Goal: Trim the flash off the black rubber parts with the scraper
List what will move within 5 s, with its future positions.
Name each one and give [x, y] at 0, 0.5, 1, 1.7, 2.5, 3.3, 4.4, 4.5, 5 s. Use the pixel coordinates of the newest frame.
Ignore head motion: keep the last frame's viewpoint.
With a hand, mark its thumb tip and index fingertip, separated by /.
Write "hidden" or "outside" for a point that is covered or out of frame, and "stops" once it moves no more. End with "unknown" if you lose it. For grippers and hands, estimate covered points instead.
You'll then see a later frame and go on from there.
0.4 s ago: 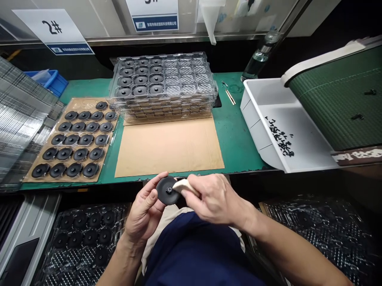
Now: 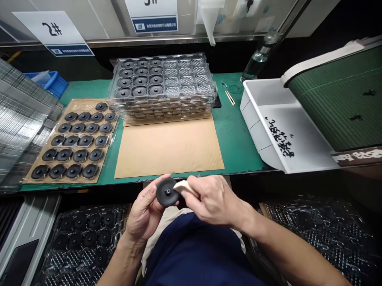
round black rubber part: [168, 192] [167, 191] [167, 191] [170, 193] [171, 192] [168, 182] [171, 191] [171, 190] [172, 186]
cream-colored scraper pad: [184, 188] [185, 182] [182, 194] [182, 187] [211, 144] stops
left hand: [157, 183]/[167, 175] [157, 182]/[167, 176] [158, 181]/[168, 176] [161, 182]/[171, 178] [170, 188]/[174, 173] [168, 180]/[166, 166] [172, 178]/[176, 173] [172, 179]/[175, 172] [171, 181]/[170, 168]
right hand: [186, 193]/[196, 200] [187, 190]/[196, 196] [186, 195]/[195, 200] [185, 192]/[192, 195] [210, 144]/[213, 149] stops

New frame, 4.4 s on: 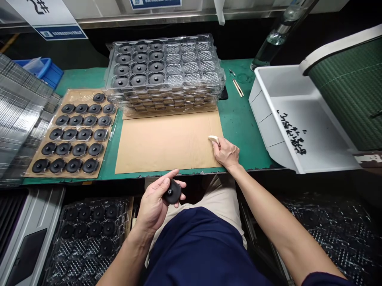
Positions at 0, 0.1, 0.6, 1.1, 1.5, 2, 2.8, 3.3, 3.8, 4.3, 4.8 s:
round black rubber part: [172, 191] [172, 190] [173, 185] [175, 186] [174, 188] [174, 188] [175, 188] [175, 188] [173, 193] [165, 185] [174, 194]
left hand: [173, 178]/[178, 172] [173, 179]/[177, 170] [173, 181]/[172, 165] [174, 181]/[175, 168] [172, 179]/[177, 171] [171, 179]/[176, 169] [173, 181]/[177, 170] [174, 182]/[177, 170] [182, 186]/[180, 174] [163, 176]/[166, 171] [168, 214]/[161, 214]

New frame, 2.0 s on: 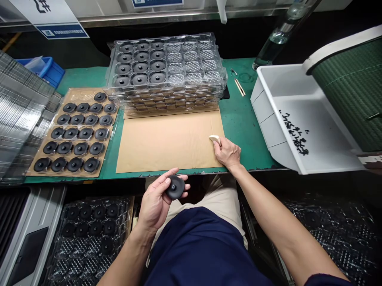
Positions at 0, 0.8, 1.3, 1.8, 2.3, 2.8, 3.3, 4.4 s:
round black rubber part: [175, 188] [177, 188] [177, 187] [174, 193] [166, 184] [175, 194] [171, 196] [210, 192]
cream-colored scraper pad: [215, 139] [215, 139] [215, 139] [215, 139] [215, 139] [216, 139] [215, 139] [235, 135]
left hand: [172, 178]/[177, 169] [174, 180]/[178, 170] [175, 182]/[178, 170] [183, 186]/[181, 174] [165, 175]/[167, 171] [169, 214]/[162, 214] [164, 210]/[169, 217] [219, 191]/[210, 180]
right hand: [215, 142]/[218, 145] [215, 142]/[218, 145] [215, 142]/[218, 145] [215, 142]/[218, 145] [215, 142]/[218, 145] [215, 142]/[218, 145] [215, 143]/[218, 139] [225, 185]/[212, 199]

